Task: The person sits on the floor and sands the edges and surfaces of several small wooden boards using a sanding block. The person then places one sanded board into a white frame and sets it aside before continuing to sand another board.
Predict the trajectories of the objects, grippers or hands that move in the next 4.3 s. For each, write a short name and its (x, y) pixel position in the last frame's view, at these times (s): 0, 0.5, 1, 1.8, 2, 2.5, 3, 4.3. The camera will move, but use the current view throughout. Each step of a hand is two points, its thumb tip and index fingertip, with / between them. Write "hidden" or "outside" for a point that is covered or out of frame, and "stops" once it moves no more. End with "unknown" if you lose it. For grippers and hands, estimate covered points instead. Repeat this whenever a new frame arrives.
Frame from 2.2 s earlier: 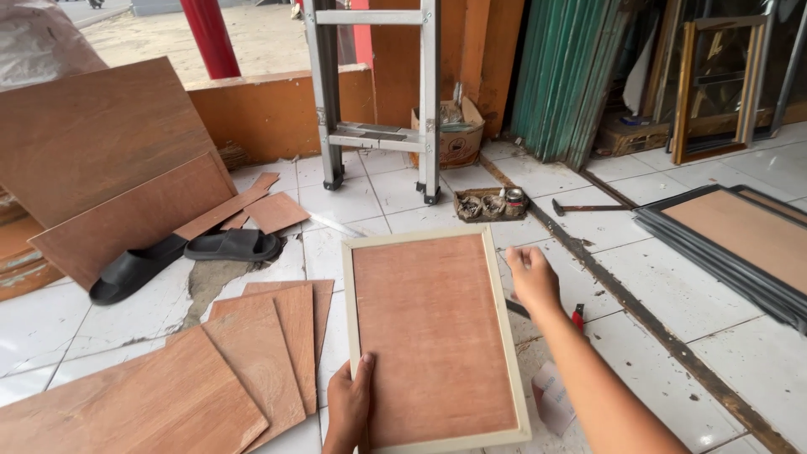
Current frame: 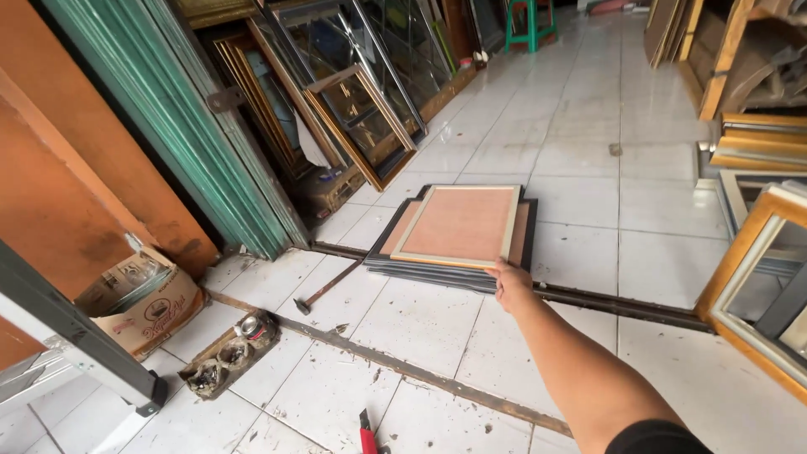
white picture frame with plywood backing: (459, 226) (462, 228) (449, 249) stops
right hand: (501, 258)/(501, 263) (506, 258)/(507, 262) (626, 309)/(623, 297) outside outside outside outside outside

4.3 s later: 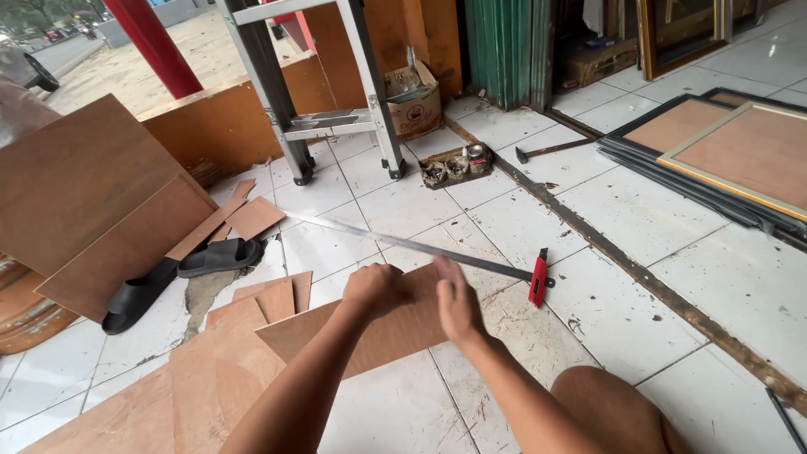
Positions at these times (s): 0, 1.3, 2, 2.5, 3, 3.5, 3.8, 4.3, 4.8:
small plywood board: (372, 325) (357, 323) (368, 321) (367, 320) (363, 324) (352, 330) stops
piece of sandpaper: (444, 269) (435, 301) (446, 317) (436, 286) (442, 309) (424, 282) (413, 269) (434, 302) (429, 287)
left hand: (409, 300)/(398, 286) (402, 299)/(394, 287) (407, 297)/(396, 286) (410, 296)/(396, 287) (399, 298)/(391, 288) (389, 301)/(381, 291) (400, 305)/(394, 297) stops
right hand: (440, 282)/(435, 255) (437, 310)/(432, 290) (441, 333)/(446, 310) (428, 310)/(437, 278) (431, 317)/(438, 298) (426, 310)/(422, 273) (425, 289)/(411, 266) (427, 306)/(420, 301) (423, 297)/(423, 279)

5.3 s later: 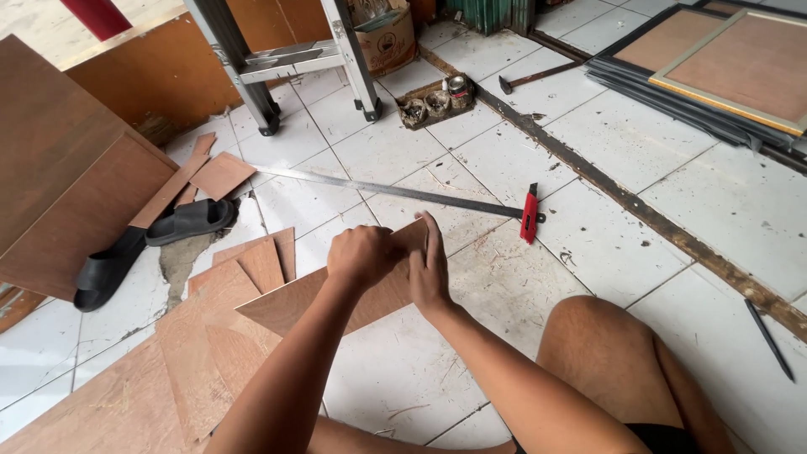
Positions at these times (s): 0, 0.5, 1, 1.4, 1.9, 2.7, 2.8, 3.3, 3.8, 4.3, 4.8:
small plywood board: (351, 293) (342, 293) (330, 281) (364, 301) (363, 311) (381, 291) (379, 292) (379, 288) (370, 280) (372, 278) (368, 287)
piece of sandpaper: (421, 223) (478, 243) (468, 218) (411, 225) (401, 235) (441, 279) (420, 246) (444, 274) (435, 224) (441, 254) (422, 206)
left hand: (398, 255)/(387, 249) (259, 332)/(230, 281) (317, 207)/(316, 204) (382, 230)/(376, 198) (370, 238)/(364, 204) (375, 220)/(378, 185) (376, 221)/(379, 184) (383, 220)/(382, 184) (402, 224)/(398, 196) (392, 225)/(389, 198) (396, 232)/(390, 210)
right hand: (415, 254)/(420, 210) (484, 248)/(485, 236) (462, 238)/(465, 211) (411, 251)/(411, 214) (399, 270)/(404, 222) (428, 300)/(443, 272) (407, 279)/(414, 242) (431, 288)/(443, 265) (430, 255)/(435, 216) (437, 279)/(443, 247) (421, 234)/(420, 188)

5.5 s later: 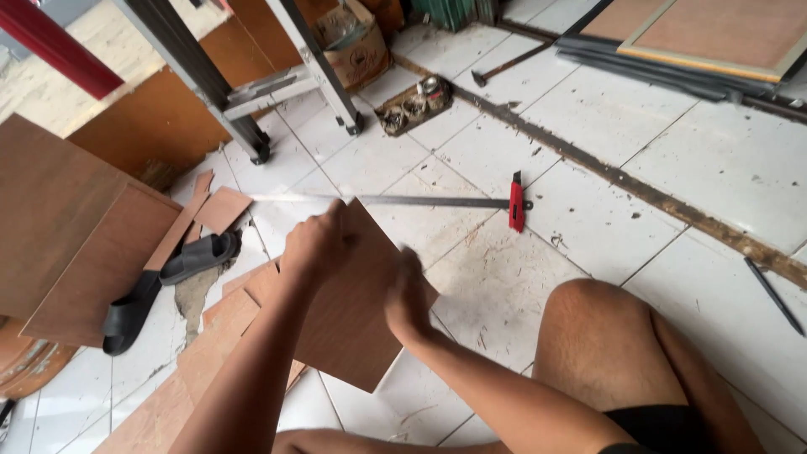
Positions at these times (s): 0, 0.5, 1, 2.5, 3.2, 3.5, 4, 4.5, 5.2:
small plywood board: (351, 300) (347, 312) (351, 338) (339, 370) (342, 371) (344, 370) (345, 365) (340, 359) (353, 351)
piece of sandpaper: (406, 259) (412, 283) (385, 298) (348, 303) (391, 281) (389, 287) (377, 289) (402, 267) (390, 262)
left hand: (352, 244)/(339, 223) (323, 253)/(309, 229) (309, 289)/(293, 278) (280, 334)/(269, 340) (287, 331)/(268, 339) (288, 330)/(270, 335) (292, 324)/(270, 331) (286, 320)/(264, 327) (306, 308)/(281, 312)
right hand: (392, 263)/(411, 245) (422, 302)/(411, 283) (390, 309)/(375, 286) (358, 319)/(349, 289) (392, 293)/(380, 277) (399, 302)/(385, 278) (384, 315)/(368, 282) (406, 283)/(391, 260) (391, 282)/(374, 265)

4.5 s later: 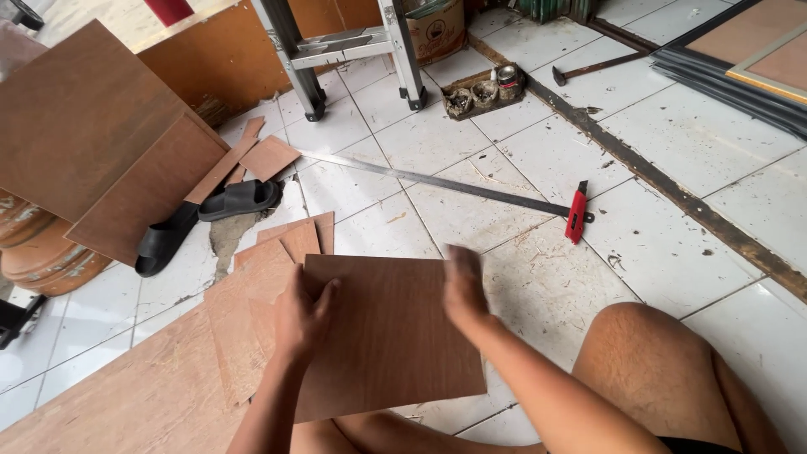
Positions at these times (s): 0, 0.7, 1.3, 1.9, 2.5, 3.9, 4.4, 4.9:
small plywood board: (386, 334) (402, 329) (379, 269) (376, 264) (369, 270) (367, 268) (380, 282) (380, 290)
piece of sandpaper: (456, 255) (447, 247) (455, 243) (379, 299) (452, 266) (442, 243) (463, 259) (456, 244)
left hand: (339, 284)/(316, 286) (362, 276)/(336, 275) (366, 309)/(361, 299) (356, 310)/(355, 304) (353, 313)/(350, 306) (338, 222)/(271, 207) (425, 239)/(422, 224) (424, 243)/(424, 239)
right hand: (458, 271)/(448, 245) (443, 268)/(430, 247) (462, 268)/(445, 237) (392, 317)/(366, 298) (456, 279)/(441, 265) (437, 246)/(427, 235) (465, 263)/(460, 250) (451, 261)/(447, 234)

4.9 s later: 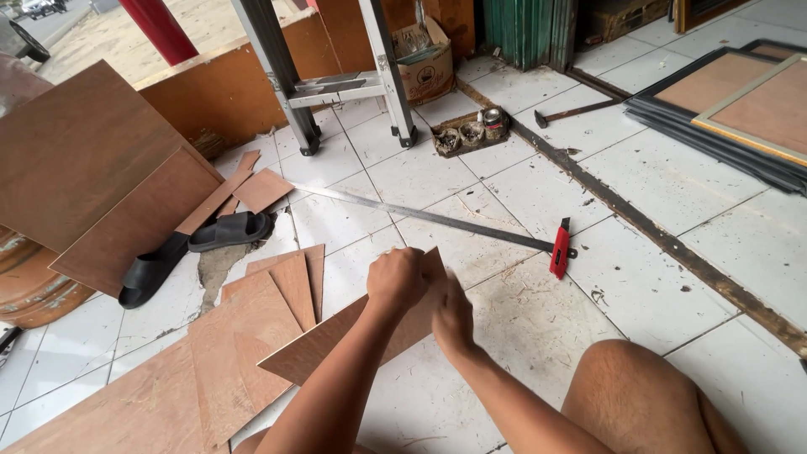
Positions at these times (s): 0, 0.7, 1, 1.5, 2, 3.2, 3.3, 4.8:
small plywood board: (372, 325) (382, 342) (376, 324) (373, 313) (362, 323) (405, 324) (406, 338) (415, 349)
piece of sandpaper: (448, 280) (450, 290) (452, 290) (433, 250) (489, 279) (460, 269) (435, 236) (425, 228)
left hand: (416, 278)/(416, 275) (407, 274)/(407, 270) (416, 273)/(421, 272) (420, 276)/(421, 265) (285, 353)/(271, 314) (421, 253)/(418, 245) (423, 254)/(424, 244) (413, 265)/(415, 251)
right hand: (442, 296)/(439, 269) (445, 307)/(449, 282) (444, 304)/(446, 278) (449, 269)/(431, 238) (489, 286)/(490, 278) (457, 287)/(453, 261) (435, 268)/(426, 222) (428, 256)/(423, 207)

